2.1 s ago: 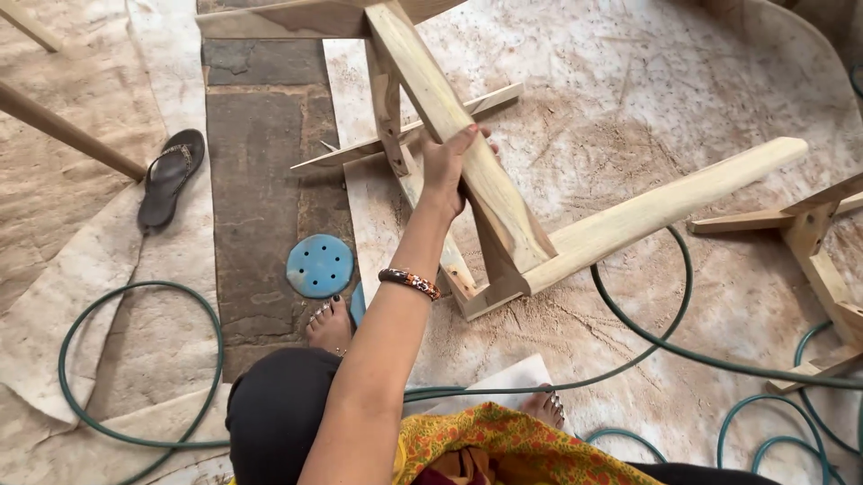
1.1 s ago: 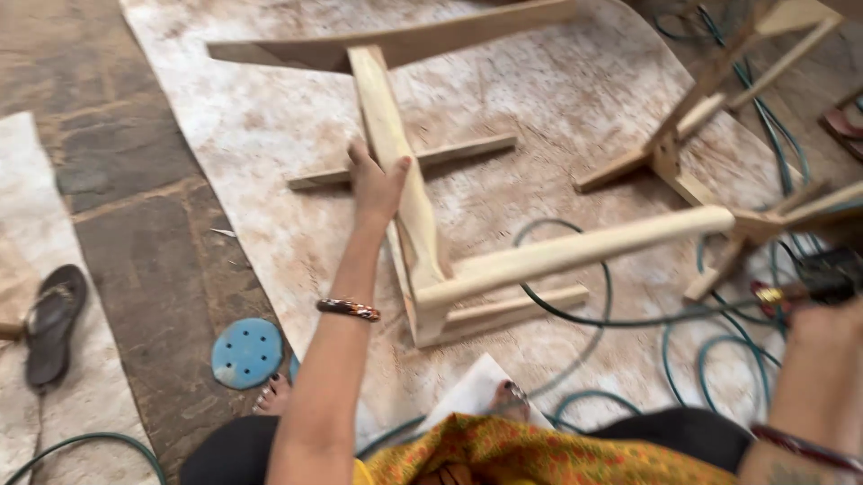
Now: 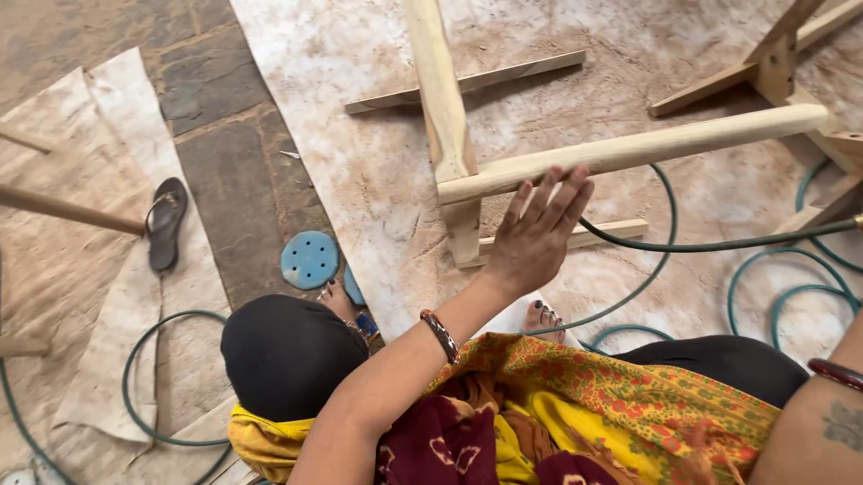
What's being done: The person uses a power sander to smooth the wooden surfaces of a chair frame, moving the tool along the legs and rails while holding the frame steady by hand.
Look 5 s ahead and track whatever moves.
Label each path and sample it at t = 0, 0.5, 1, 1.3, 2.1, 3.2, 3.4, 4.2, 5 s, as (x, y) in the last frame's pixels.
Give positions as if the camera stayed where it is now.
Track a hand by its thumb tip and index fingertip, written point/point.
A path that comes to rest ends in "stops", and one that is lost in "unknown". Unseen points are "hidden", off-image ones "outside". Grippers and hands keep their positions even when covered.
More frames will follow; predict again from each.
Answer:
light wooden chair frame: (448, 121) (448, 121) (432, 116) (440, 137) (385, 58) stops
round power sander: hidden hidden (795, 70) (480, 104) (368, 109) (356, 99) (352, 95) (385, 100) (361, 96)
left hand: (555, 224)/(586, 181) (434, 222)/(438, 220) (417, 178)/(447, 174) (415, 203)/(441, 194) (347, 10)/outside (399, 31)/(409, 22) (395, 21)/(401, 12) (451, 40)/(453, 13) (400, 34)/(404, 40)

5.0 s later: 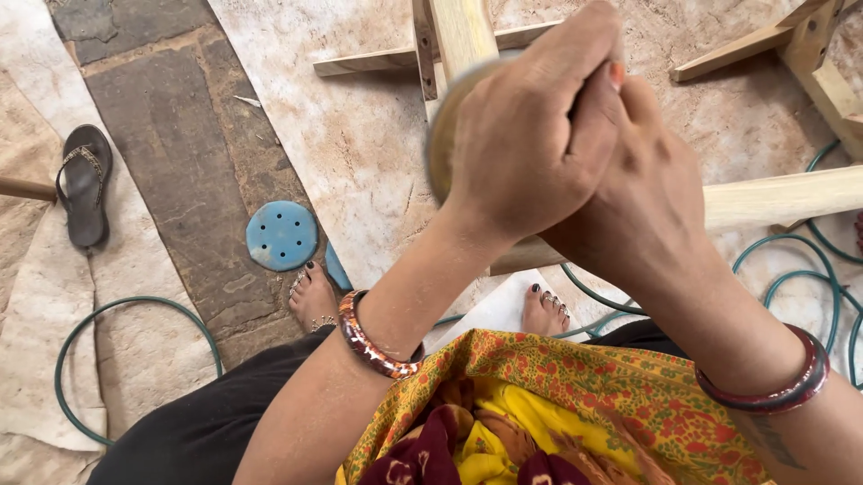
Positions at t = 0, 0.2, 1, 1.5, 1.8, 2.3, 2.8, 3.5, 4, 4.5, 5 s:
light wooden chair frame: (467, 40) (467, 40) (467, 40) (467, 40) (467, 40) (467, 40) (467, 40) (467, 40) (467, 40) (483, 22) (491, 24)
round power sander: (492, 137) (490, 141) (489, 142) (487, 126) (479, 143) (482, 156) (451, 88) outside outside outside outside
left hand: (602, 70)/(602, 78) (610, 66)/(612, 65) (602, 71)/(607, 67) outside/(558, 1) (551, 4)/(553, 24) (550, 17)/(553, 36) outside outside outside (572, 171)/(555, 164) (575, 190)/(592, 171)
right hand: (536, 162)/(550, 105) (537, 163)/(546, 108) (537, 173)/(548, 111) (496, 124)/(519, 41) (483, 139)/(500, 59) (481, 153)/(508, 86) (449, 88)/outside outside outside outside outside

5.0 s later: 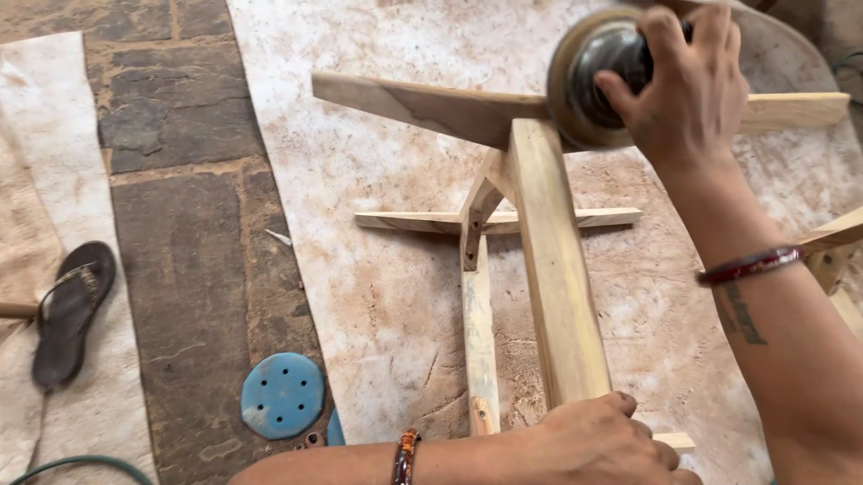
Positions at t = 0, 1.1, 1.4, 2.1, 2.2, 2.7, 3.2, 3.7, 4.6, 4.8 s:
light wooden chair frame: (558, 263) (569, 261) (566, 265) (557, 266) (555, 265) (550, 272) (548, 284) (561, 281) (543, 185) (559, 332)
round power sander: (614, 75) (543, 61) (536, 56) (487, 61) (482, 65) (567, 55) (450, 89) (461, 103) (334, 99) (376, 86)
left hand: outside/(675, 477) (664, 468)/(646, 459) (659, 476)/(662, 468) (658, 480)/(645, 467) (661, 479)/(647, 465) outside/(647, 469) (670, 484)/(650, 470) outside/(669, 483) (683, 484)/(667, 472) outside/(670, 475)
right hand: (603, 84)/(648, 36) (530, 48)/outside (531, 53)/outside (482, 74)/outside (479, 78)/(496, 9) (568, 61)/(602, 4) (455, 108)/(466, 73) (462, 141)/(475, 114) (327, 110)/(324, 73) (365, 89)/(379, 51)

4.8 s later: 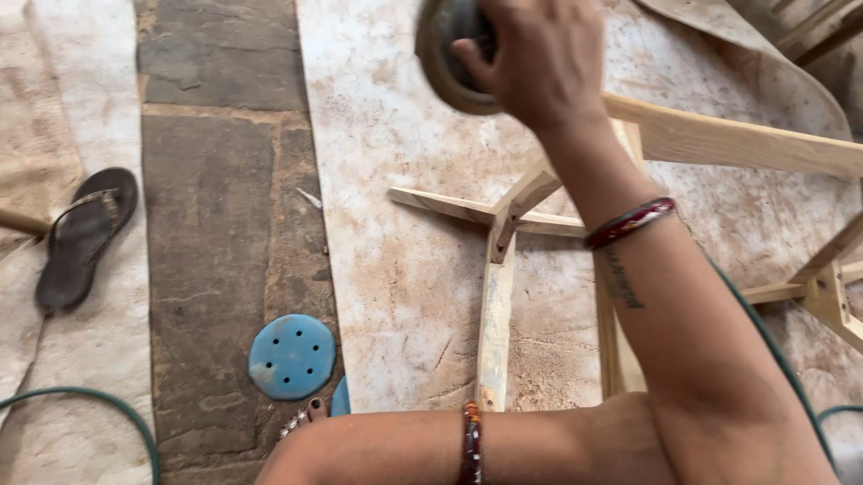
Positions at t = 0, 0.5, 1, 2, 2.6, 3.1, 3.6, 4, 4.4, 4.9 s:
light wooden chair frame: (614, 323) (606, 259) (607, 264) (600, 260) (548, 269) (556, 258) (562, 253) stops
round power sander: (469, 46) (757, 105) (768, 131) (669, 82) outside (811, 136) (750, 134) (718, 132) (700, 130) (681, 134)
left hand: outside/(688, 483) outside outside outside/(668, 484) outside outside outside outside outside outside/(647, 484)
right hand: (457, 48)/(483, 10) (767, 83)/(814, 59) (779, 105)/(844, 75) (665, 51)/(718, 34) outside (835, 128)/outside (744, 130)/(807, 102) (713, 140)/(762, 119) (686, 137)/(735, 123) (659, 143)/(704, 130)

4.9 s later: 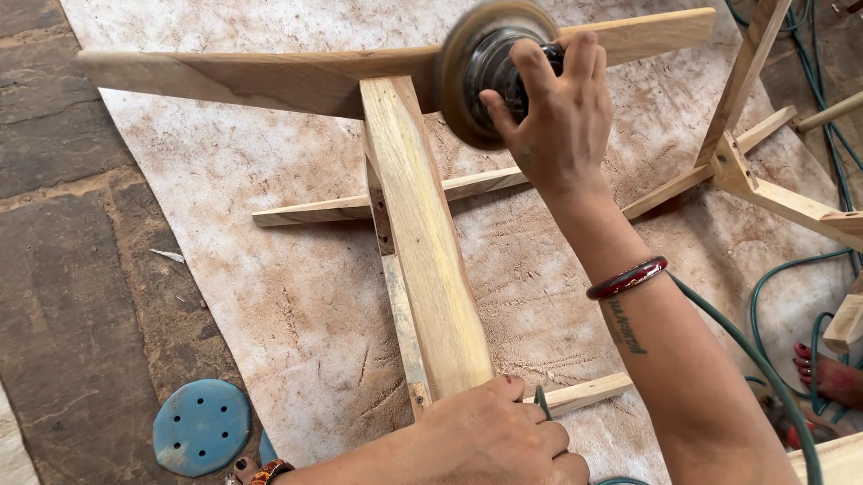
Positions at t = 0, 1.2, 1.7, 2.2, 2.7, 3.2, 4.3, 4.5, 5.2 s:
light wooden chair frame: (426, 242) (424, 246) (418, 242) (429, 253) (491, 237) (454, 167) (458, 171) (476, 179) (485, 248)
round power sander: (502, 75) (496, 75) (572, 49) (643, 25) (397, 44) (198, 82) (194, 92) (170, 81) (523, 34)
left hand: (555, 475)/(550, 467) (558, 479)/(539, 468) (548, 480)/(539, 471) outside/(547, 479) (594, 457)/(571, 447) (608, 451)/(590, 443) (585, 449)/(575, 441) (563, 455)/(555, 445) (581, 453)/(571, 443)

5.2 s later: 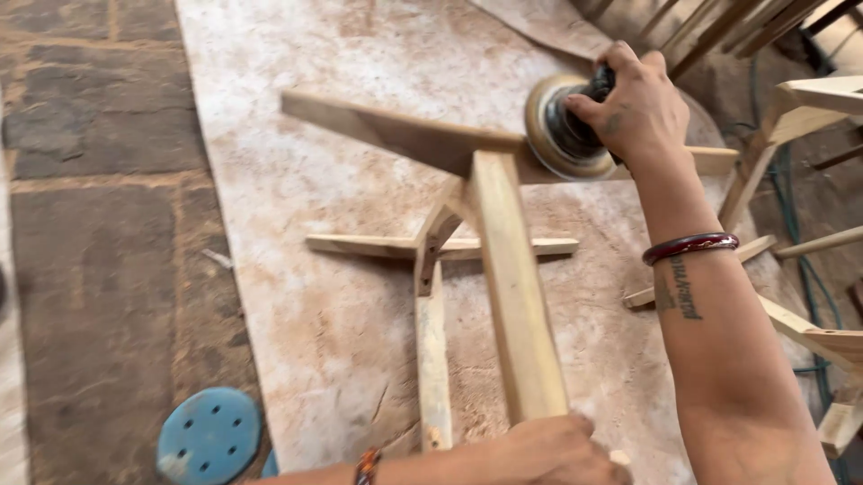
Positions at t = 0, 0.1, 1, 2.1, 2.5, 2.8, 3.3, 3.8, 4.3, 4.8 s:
light wooden chair frame: (516, 290) (512, 291) (486, 275) (469, 276) (489, 285) (506, 288) (513, 310) (509, 328) (512, 342) (512, 365)
round power sander: (576, 121) (610, 128) (638, 138) (659, 134) (520, 121) (467, 99) (474, 129) (474, 166) (485, 208) (500, 265)
left hand: outside/(584, 484) outside/(577, 483) (583, 480)/(568, 479) outside outside outside outside outside/(566, 483) (587, 472)/(569, 464) (573, 475)/(577, 458)
right hand: (569, 103)/(604, 65) (603, 106)/(642, 71) (636, 134)/(677, 115) (660, 125)/(701, 109) (510, 109)/(538, 67) (454, 89)/(478, 44) (462, 116)/(487, 73) (458, 156)/(483, 109) (467, 194)/(492, 148) (488, 258)/(515, 208)

